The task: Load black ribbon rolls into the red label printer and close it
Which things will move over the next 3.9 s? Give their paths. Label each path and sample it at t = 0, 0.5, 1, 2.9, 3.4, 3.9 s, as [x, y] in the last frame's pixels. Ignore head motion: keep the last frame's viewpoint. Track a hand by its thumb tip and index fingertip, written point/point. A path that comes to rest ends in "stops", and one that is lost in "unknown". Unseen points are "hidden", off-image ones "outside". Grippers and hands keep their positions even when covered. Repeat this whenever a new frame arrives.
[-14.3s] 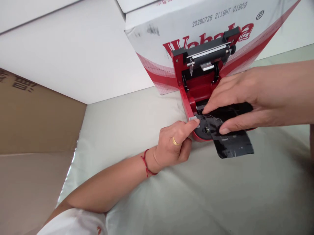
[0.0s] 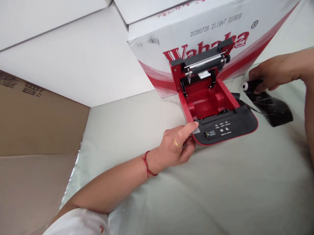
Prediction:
red label printer with black lid: [213, 104] [213, 105] [212, 104] hidden [208, 108] [203, 107]
left hand: [190, 140]/[201, 124] [190, 140]/[201, 124] [190, 140]/[201, 124] [187, 136]/[186, 114] [187, 133]/[198, 115] [185, 137]/[202, 129]

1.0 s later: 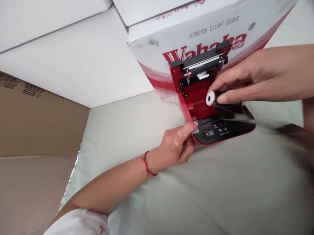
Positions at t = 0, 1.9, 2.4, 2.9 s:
red label printer with black lid: [212, 104] hidden [208, 108] [203, 108]
left hand: [190, 140]/[201, 124] [187, 137]/[186, 114] [187, 133]/[197, 115] [184, 137]/[202, 129]

